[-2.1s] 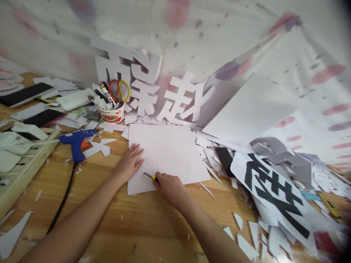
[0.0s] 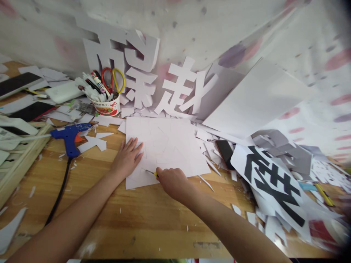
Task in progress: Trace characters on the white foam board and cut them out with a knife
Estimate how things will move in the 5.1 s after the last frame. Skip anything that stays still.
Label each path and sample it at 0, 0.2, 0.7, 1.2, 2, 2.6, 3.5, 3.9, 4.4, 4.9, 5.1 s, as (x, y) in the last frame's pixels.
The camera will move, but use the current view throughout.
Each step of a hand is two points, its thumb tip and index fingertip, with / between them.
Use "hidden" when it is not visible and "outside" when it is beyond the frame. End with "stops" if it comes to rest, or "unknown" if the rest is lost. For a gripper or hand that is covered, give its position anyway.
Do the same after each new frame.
white foam board with traced character: (163, 149) (163, 149) (163, 149) (163, 149) (163, 149) (162, 151) (168, 157) (162, 150) stops
yellow and black utility knife: (157, 175) (158, 175) (160, 175) (162, 176) (168, 175) (201, 194) (207, 171) (201, 159) (202, 158) (182, 189) (182, 188)
right hand: (159, 177)/(161, 176) (160, 177)/(162, 176) (163, 178)/(164, 176) (165, 179)/(167, 176) (171, 178)/(173, 177) (193, 174)/(195, 180) (200, 165)/(204, 161) (196, 156)/(199, 152) (197, 154)/(198, 154) (184, 193)/(183, 192) (183, 193)/(183, 192)

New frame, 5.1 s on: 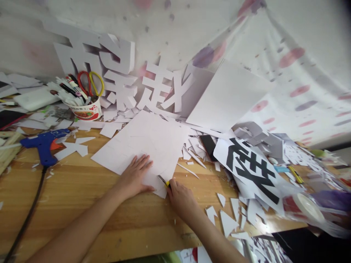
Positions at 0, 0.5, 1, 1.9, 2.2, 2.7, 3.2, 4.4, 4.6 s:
yellow and black utility knife: (168, 185) (167, 184) (166, 183) (168, 185) (168, 185) (169, 186) (170, 187) (175, 193) (177, 195)
right hand: (169, 189)/(169, 188) (169, 188)/(169, 188) (171, 189)/(170, 188) (173, 191)/(172, 188) (173, 191)/(173, 188) (175, 193)/(174, 189) (176, 194)/(174, 190) (184, 202)/(179, 194) (186, 203)/(180, 195)

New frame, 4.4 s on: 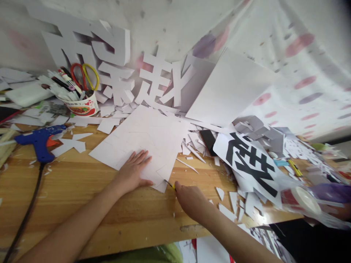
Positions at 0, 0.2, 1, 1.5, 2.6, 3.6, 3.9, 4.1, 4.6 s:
yellow and black utility knife: (174, 188) (176, 189) (176, 185) (167, 179) (167, 179) (182, 188) (184, 183) (180, 177) (165, 164)
right hand: (183, 197)/(178, 189) (184, 197)/(179, 190) (177, 187)/(177, 187) (168, 183)/(169, 183) (170, 183)/(171, 183) (182, 192)/(184, 193) (175, 172)/(177, 169) (174, 166)/(175, 160) (163, 165)/(166, 166)

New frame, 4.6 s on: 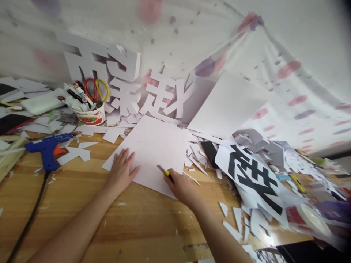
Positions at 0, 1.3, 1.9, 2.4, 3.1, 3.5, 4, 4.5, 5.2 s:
yellow and black utility knife: (168, 175) (154, 180) (157, 180) (157, 181) (158, 181) (159, 182) (160, 183) (162, 184) (164, 186)
right hand: (167, 176)/(169, 178) (155, 182)/(157, 181) (158, 183)/(160, 182) (158, 183)/(161, 182) (160, 184)/(162, 183) (161, 185)/(163, 184) (162, 185)/(164, 185) (164, 186)/(166, 186) (166, 189)/(168, 188)

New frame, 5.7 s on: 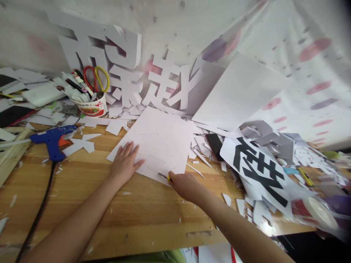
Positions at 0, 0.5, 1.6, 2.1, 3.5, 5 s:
yellow and black utility knife: (169, 178) (170, 180) (174, 183) (176, 184) (181, 191) (159, 171)
right hand: (170, 181)/(173, 181) (172, 183)/(174, 182) (176, 186)/(178, 186) (178, 188)/(180, 188) (183, 196)/(184, 195) (159, 175)/(163, 174)

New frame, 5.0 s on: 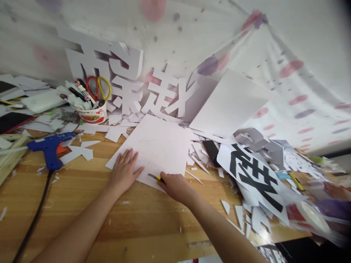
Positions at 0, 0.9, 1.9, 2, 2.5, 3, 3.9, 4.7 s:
yellow and black utility knife: (159, 178) (158, 178) (164, 181) (165, 182) (171, 187) (177, 194) (201, 204) (195, 190)
right hand: (160, 182)/(163, 181) (158, 181)/(161, 180) (165, 185)/(168, 183) (166, 186)/(169, 184) (173, 191)/(175, 191) (179, 197)/(181, 199) (192, 194)/(194, 196) (190, 174)/(193, 177)

